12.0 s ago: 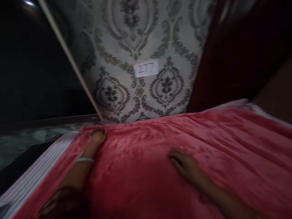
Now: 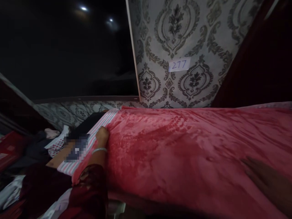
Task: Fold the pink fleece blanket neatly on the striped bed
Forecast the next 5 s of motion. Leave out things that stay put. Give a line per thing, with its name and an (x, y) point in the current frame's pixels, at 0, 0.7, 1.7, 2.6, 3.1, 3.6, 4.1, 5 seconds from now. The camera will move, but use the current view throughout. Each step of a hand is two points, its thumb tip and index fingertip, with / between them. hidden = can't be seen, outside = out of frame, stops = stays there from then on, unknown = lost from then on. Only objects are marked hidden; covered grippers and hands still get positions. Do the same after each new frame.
pink fleece blanket: (214, 151) (211, 154) (211, 154) (211, 153) (208, 150) stops
left hand: (107, 128)/(105, 130) (123, 137)/(123, 131) (123, 136)/(122, 131) (123, 138)/(125, 137) (122, 137)/(123, 139) (120, 136)/(121, 138) (121, 136)/(122, 138) (118, 135)/(120, 136)

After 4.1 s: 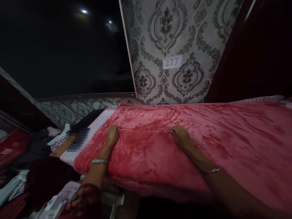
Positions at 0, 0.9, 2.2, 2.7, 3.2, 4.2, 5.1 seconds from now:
pink fleece blanket: (200, 141) (198, 140) (191, 141) (191, 141) (191, 141) (196, 140) (186, 136)
left hand: (118, 129)/(119, 131) (115, 128)/(117, 129) (95, 127)/(98, 126) (99, 129)/(100, 129) (96, 132)/(99, 131) (147, 138)/(147, 132) (146, 128)/(147, 129)
right hand: (171, 131)/(171, 134) (170, 132)/(170, 135) (168, 139)/(172, 142) (168, 138)/(172, 141) (168, 138)/(171, 140) (167, 135)/(168, 136) (201, 137)/(200, 131)

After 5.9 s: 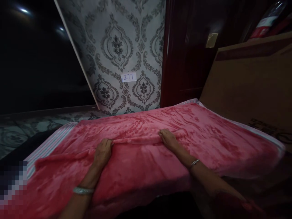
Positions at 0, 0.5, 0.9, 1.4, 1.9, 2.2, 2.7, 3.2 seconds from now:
pink fleece blanket: (153, 140) (159, 141) (161, 143) (159, 143) (163, 143) (172, 155) (187, 135) (168, 144)
left hand: (111, 143)/(113, 144) (114, 148)/(115, 150) (81, 160)/(87, 156) (54, 160)/(60, 155) (34, 159)/(43, 152) (15, 152)/(23, 150) outside (44, 115)/(36, 115)
right hand: (160, 134)/(159, 136) (160, 138)/(161, 141) (160, 140)/(161, 141) (163, 138)/(162, 138) (169, 131)/(168, 132) (179, 126)/(180, 128) unknown

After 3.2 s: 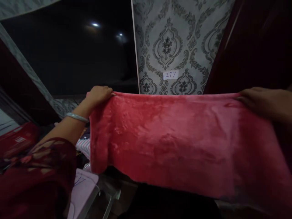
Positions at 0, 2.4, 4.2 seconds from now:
pink fleece blanket: (205, 140) (185, 131) (190, 141)
left hand: (115, 94)/(110, 94) (115, 132)/(111, 135) (103, 137)/(100, 138)
right hand: (236, 98)/(239, 98) (176, 152)/(171, 149) (184, 162)/(177, 159)

